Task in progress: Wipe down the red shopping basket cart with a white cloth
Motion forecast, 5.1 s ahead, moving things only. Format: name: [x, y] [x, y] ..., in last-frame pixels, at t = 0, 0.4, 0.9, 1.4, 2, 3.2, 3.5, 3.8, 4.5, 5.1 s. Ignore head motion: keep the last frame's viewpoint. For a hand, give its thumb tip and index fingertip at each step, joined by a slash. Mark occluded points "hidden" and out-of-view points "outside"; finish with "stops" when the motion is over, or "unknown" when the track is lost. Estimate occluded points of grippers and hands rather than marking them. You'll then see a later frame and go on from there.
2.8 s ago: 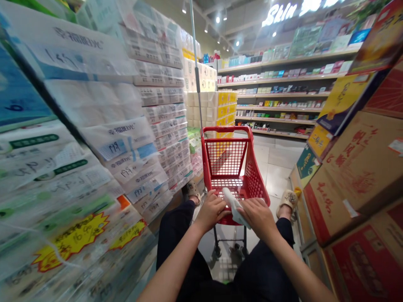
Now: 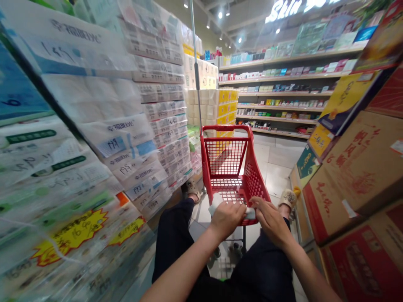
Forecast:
red shopping basket cart: [232, 180] [232, 179] [234, 178] [233, 176] [233, 177] [231, 178] [231, 178] [231, 176] [236, 174] [240, 176]
white cloth: [222, 206] [216, 193] [219, 192] [221, 199] [215, 187] [213, 191] [213, 193] [216, 200] [226, 190] [235, 202]
left hand: [248, 216]/[243, 212] [222, 211]/[224, 206] [234, 209]/[231, 208] [243, 209]/[243, 206] [220, 206]/[223, 200] [216, 207]/[219, 204] [229, 208]/[231, 206] [243, 207]/[240, 206] [238, 203]/[235, 203] [245, 215]/[244, 212]
right hand: [256, 210]/[249, 203] [255, 210]/[248, 205] [252, 200]/[252, 203] [250, 201]/[249, 204] [249, 201]/[248, 204] [244, 208]/[243, 203] [243, 206]/[242, 202] [245, 205]/[245, 204] [256, 194]/[258, 201] [254, 204]/[253, 209]

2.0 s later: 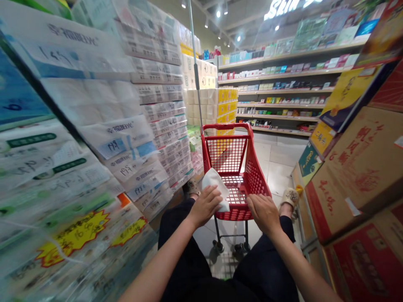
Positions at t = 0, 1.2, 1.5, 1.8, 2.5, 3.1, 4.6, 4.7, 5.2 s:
white cloth: [215, 187] [213, 191] [213, 193] [216, 200] [226, 190] [236, 202] [224, 178] [229, 184] [227, 180]
left hand: [221, 206]/[223, 200] [216, 207]/[219, 204] [230, 208]/[231, 206] [243, 207]/[241, 206] [238, 202]/[236, 202] [245, 215]/[245, 211] [234, 189]/[236, 186] [240, 199]/[242, 196] [235, 188]/[236, 186]
right hand: [249, 200]/[248, 203] [244, 208]/[243, 202] [244, 205]/[243, 202] [245, 204]/[245, 204] [256, 193]/[259, 200] [255, 203]/[254, 209] [256, 201]/[255, 205] stops

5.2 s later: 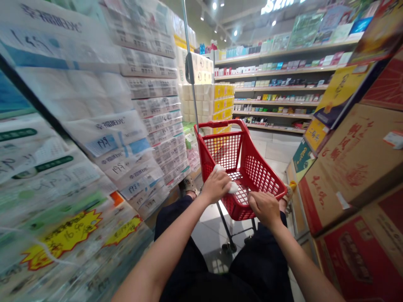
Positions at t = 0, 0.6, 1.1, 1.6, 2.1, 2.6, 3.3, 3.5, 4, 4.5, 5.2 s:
white cloth: [224, 177] [229, 188] [226, 180] [224, 180] [237, 191] [231, 181] [231, 176] [232, 176] [217, 164] [229, 175] [225, 172]
left hand: [231, 185]/[233, 183] [244, 202]/[244, 199] [235, 190]/[235, 187] [235, 192]/[236, 190] [249, 206]/[248, 200] [238, 184]/[237, 182] [244, 182]/[242, 180] [241, 180]/[241, 177] [229, 172]/[229, 167] [234, 179]/[235, 175] [234, 180]/[235, 175]
right hand: [252, 197]/[251, 201] [252, 196]/[251, 200] [251, 196]/[250, 200] [248, 196]/[246, 199] [256, 197]/[255, 201] [262, 195]/[259, 199] [242, 188]/[248, 193] [244, 188]/[249, 193] [242, 192]/[248, 195] [242, 194]/[246, 195] [241, 194]/[244, 195]

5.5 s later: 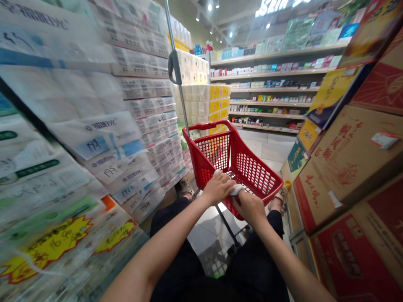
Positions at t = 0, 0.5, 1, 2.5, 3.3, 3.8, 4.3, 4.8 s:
white cloth: [230, 185] [215, 170] [244, 190] [232, 202] [230, 207] [248, 198] [245, 200] [240, 199]
left hand: [235, 188]/[235, 183] [221, 178]/[224, 172] [240, 200]/[244, 191] [217, 184]/[224, 178] [213, 187]/[221, 180] [228, 200]/[224, 181] [227, 201]/[222, 181] [230, 197]/[221, 181]
right hand: [236, 197]/[240, 197] [235, 196]/[238, 198] [242, 196]/[241, 183] [236, 206]/[234, 195] [237, 210]/[232, 200] [253, 201]/[251, 192] [251, 203]/[248, 195] [239, 213]/[239, 195]

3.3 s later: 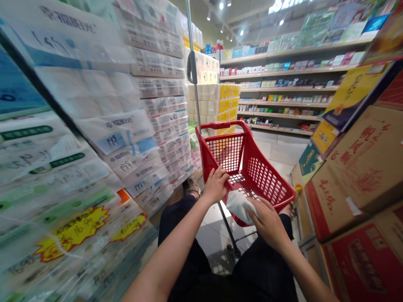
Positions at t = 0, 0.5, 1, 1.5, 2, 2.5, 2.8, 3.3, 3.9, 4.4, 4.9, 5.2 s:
white cloth: [241, 206] [259, 199] [256, 201] [251, 199] [259, 203] [249, 206] [248, 197] [241, 198] [231, 203] [225, 189] [232, 173] [237, 180]
left hand: [223, 186]/[230, 179] [238, 200]/[234, 180] [237, 200]/[232, 180] [240, 197]/[231, 181] [236, 197]/[228, 182] [236, 198]/[230, 183] [233, 189]/[234, 187] [229, 192]/[228, 179] [238, 203]/[241, 200] [231, 189]/[234, 185] [240, 176]/[239, 172] [242, 179]/[242, 174]
right hand: [248, 210]/[242, 200] [264, 202]/[261, 193] [262, 204]/[259, 196] [250, 213]/[250, 195] [265, 205]/[264, 200] [252, 211]/[253, 204] [261, 202]/[261, 195] [255, 205]/[253, 196] [244, 204]/[241, 202] [249, 202]/[250, 208] [249, 190]/[254, 195] [251, 191]/[258, 196]

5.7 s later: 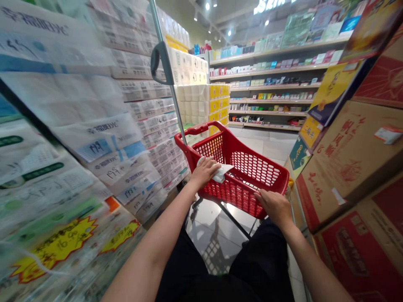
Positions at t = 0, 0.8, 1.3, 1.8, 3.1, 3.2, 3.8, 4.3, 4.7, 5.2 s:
red shopping basket cart: [234, 171] [232, 174] [232, 172] [232, 173] [228, 172] [227, 172] [223, 174] [228, 172] stops
white cloth: [219, 172] [211, 171] [218, 176] [209, 172] [195, 169] [209, 176] [235, 194] [222, 190] [239, 200] [257, 210]
left hand: [220, 172]/[222, 168] [205, 176]/[215, 169] [219, 182]/[224, 175] [206, 176]/[214, 168] [198, 170]/[204, 163] [209, 178]/[215, 171] [228, 187]/[229, 179] [219, 180]/[220, 177] stops
right hand: [257, 195]/[263, 200] [249, 194]/[256, 197] [245, 193]/[253, 197] [248, 195]/[255, 197] [237, 196]/[246, 196] [237, 196]/[244, 196] [243, 194]/[243, 187] [225, 185]/[229, 184] [244, 195]/[248, 195] [262, 205]/[262, 200]

